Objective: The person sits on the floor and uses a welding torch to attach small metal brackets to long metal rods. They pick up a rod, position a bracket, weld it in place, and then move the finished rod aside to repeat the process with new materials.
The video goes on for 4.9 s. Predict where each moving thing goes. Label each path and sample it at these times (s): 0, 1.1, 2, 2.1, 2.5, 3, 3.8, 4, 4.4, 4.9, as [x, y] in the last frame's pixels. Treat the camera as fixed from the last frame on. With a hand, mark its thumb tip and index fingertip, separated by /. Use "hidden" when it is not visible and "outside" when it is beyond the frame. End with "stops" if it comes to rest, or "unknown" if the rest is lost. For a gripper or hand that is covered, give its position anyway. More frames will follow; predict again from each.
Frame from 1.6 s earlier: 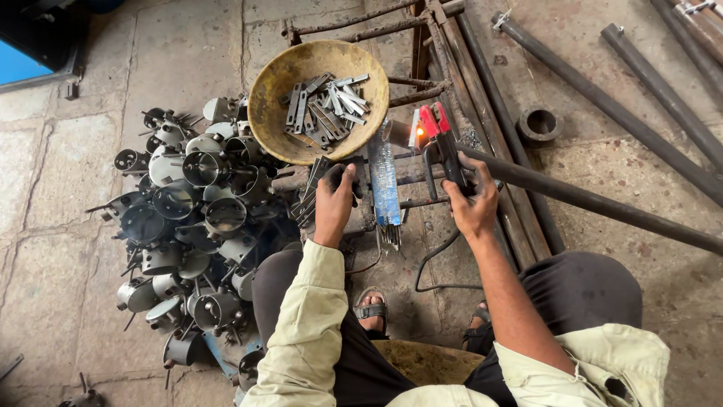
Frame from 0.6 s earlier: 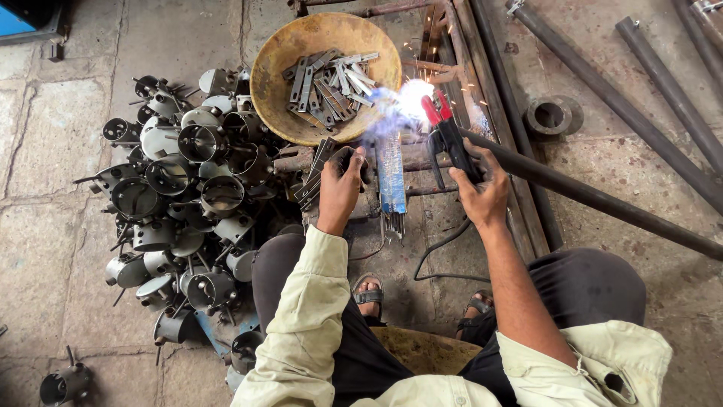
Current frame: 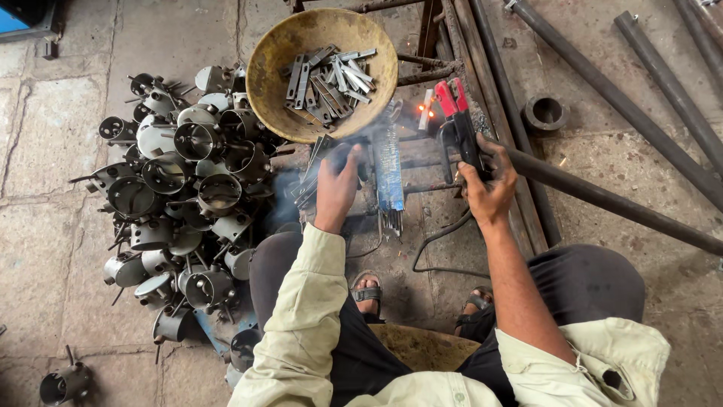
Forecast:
red and black welding electrode holder: [461, 124] [443, 53] [492, 146] [479, 157] [447, 148] [449, 145] [439, 144] [438, 143] [485, 126] [449, 123]
left hand: [357, 148]/[360, 158] [274, 124]/[271, 132] [286, 126]/[282, 131] [293, 126]/[287, 129] [301, 126]/[293, 127] [306, 129]/[298, 132] [308, 128]/[302, 134] stops
right hand: [465, 163]/[479, 135] [458, 88]/[466, 61] [483, 156]/[489, 132] [456, 172]/[483, 144] [417, 177]/[456, 141] [418, 172]/[457, 140] [412, 174]/[453, 137] [412, 172]/[451, 137] [461, 143]/[479, 121] [432, 156]/[464, 129]

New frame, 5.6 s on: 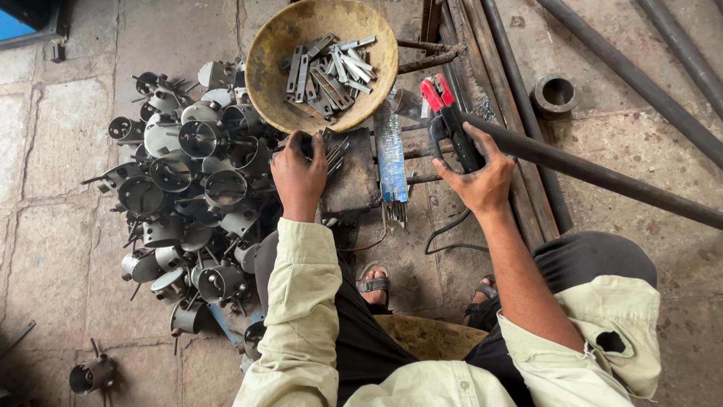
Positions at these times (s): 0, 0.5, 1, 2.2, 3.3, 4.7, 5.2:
red and black welding electrode holder: [451, 122] [455, 126] [451, 127] [450, 126] [447, 127] [455, 144] [456, 149]
left hand: [318, 134]/[311, 145] [320, 135]/[313, 144] [320, 136]/[313, 150] [320, 135]/[312, 151] [318, 136]/[310, 145] [328, 134]/[315, 130] [330, 137]/[322, 141]
right hand: [436, 160]/[464, 125] [439, 161]/[468, 128] [435, 163]/[464, 131] [437, 162]/[463, 131] [436, 162]/[461, 131] [428, 173]/[466, 144] [427, 174]/[456, 139]

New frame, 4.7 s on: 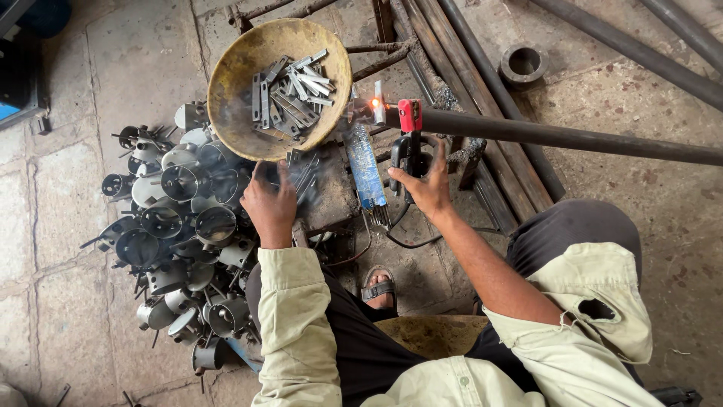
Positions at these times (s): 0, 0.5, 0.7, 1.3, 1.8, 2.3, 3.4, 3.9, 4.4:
red and black welding electrode holder: [410, 139] [411, 145] [412, 145] [433, 119] [444, 133] [621, 95] hidden hidden hidden
long dark pipe with welded brackets: [540, 133] [540, 133] [540, 133] [540, 133] [540, 133] [540, 133] [490, 155] [487, 172] hidden
left hand: [283, 161]/[271, 159] [286, 163]/[281, 169] [285, 163]/[280, 166] [287, 161]/[281, 161] [287, 163]/[281, 171] [359, 172]/[350, 177] [426, 154]/[400, 150] [412, 158]/[386, 153] [505, 195]/[516, 180]
right hand: [391, 173]/[422, 136] [389, 175]/[409, 134] [389, 174]/[412, 132] [418, 148]/[442, 118] [438, 138]/[441, 128] [668, 84]/[606, 85] [665, 187]/[680, 156] [546, 184]/[533, 156] unknown

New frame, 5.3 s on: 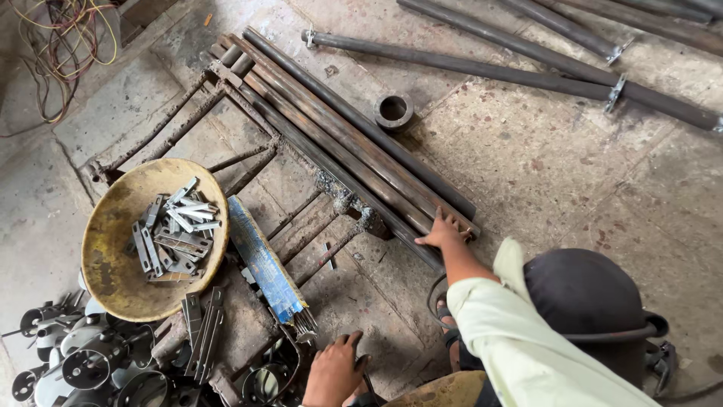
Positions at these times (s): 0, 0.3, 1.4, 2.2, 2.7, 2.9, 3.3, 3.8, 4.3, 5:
rusty brown steel pipe: [352, 140] [349, 140] [351, 152] [311, 190] [307, 198] [285, 174] [305, 172] [283, 162] [303, 177] [290, 188]
left hand: [368, 361]/[357, 334] [368, 359]/[359, 333] [375, 339]/[364, 321] [363, 329]/[349, 315] [292, 309]/[281, 294] [231, 317]/[210, 305] [209, 303]/[205, 301] [209, 302]/[208, 298] [217, 312]/[211, 306] [200, 307]/[183, 304]
right hand: [417, 240]/[443, 205] [416, 241]/[442, 210] [420, 196]/[434, 172] [381, 292]/[395, 256] [383, 275]/[390, 229] [374, 259]/[376, 215] [376, 264]/[383, 238] [361, 252]/[370, 216] [368, 227]/[378, 215] [355, 264]/[377, 224]

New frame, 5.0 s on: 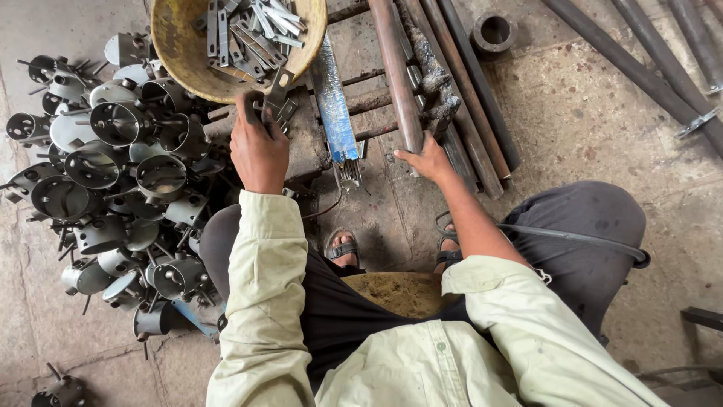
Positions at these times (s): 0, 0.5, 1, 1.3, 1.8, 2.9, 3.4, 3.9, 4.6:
red and black welding electrode holder: hidden hidden hidden hidden hidden [654, 258] [539, 164] [474, 186] [464, 189]
rusty brown steel pipe: [390, 40] [417, 59] stops
flat metal bracket with holes: [278, 90] [365, 147] [428, 188] [426, 185] [432, 184] [434, 186] [437, 185] [434, 186] [428, 187]
left hand: [266, 109]/[253, 97] [365, 168]/[364, 142] [408, 204]/[403, 187] [396, 195]/[396, 193] [404, 194]/[403, 191] [410, 195]/[404, 194] stops
right hand: [396, 156]/[431, 131] [451, 123]/[457, 102] [455, 177]/[452, 176] [449, 177]/[448, 180] [669, 214]/[662, 217] [677, 249]/[648, 230] [547, 193]/[545, 168] [462, 214]/[479, 178] [454, 219]/[469, 183]

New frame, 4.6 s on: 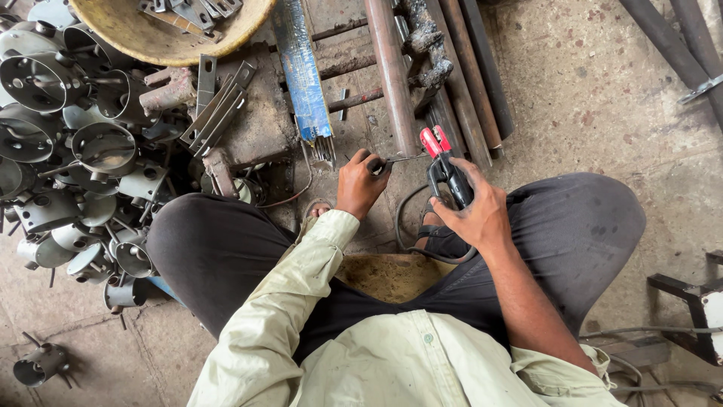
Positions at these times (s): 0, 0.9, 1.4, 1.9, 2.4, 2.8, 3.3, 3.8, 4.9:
red and black welding electrode holder: [447, 167] [453, 166] [450, 171] [449, 170] [465, 155] [480, 146] [460, 153] [431, 164] [421, 162]
flat metal bracket with holes: [407, 158] [411, 157] [407, 158] [406, 158] [414, 157] [417, 155] [416, 158] [397, 158] [391, 155]
left hand: [389, 165]/[382, 164] [389, 166]/[383, 163] [391, 166]/[384, 166] [390, 166]/[384, 166] [391, 166]/[385, 164] [391, 164]/[384, 165] [392, 166]/[384, 168] [379, 163]/[370, 156] [377, 164]/[367, 154]
right hand: [435, 201]/[453, 160] [439, 197]/[459, 157] [438, 201]/[455, 160] [437, 204]/[453, 163] [454, 186]/[478, 150] [474, 173]/[483, 143] [451, 192]/[472, 153] [428, 209]/[442, 155] [431, 201]/[429, 156]

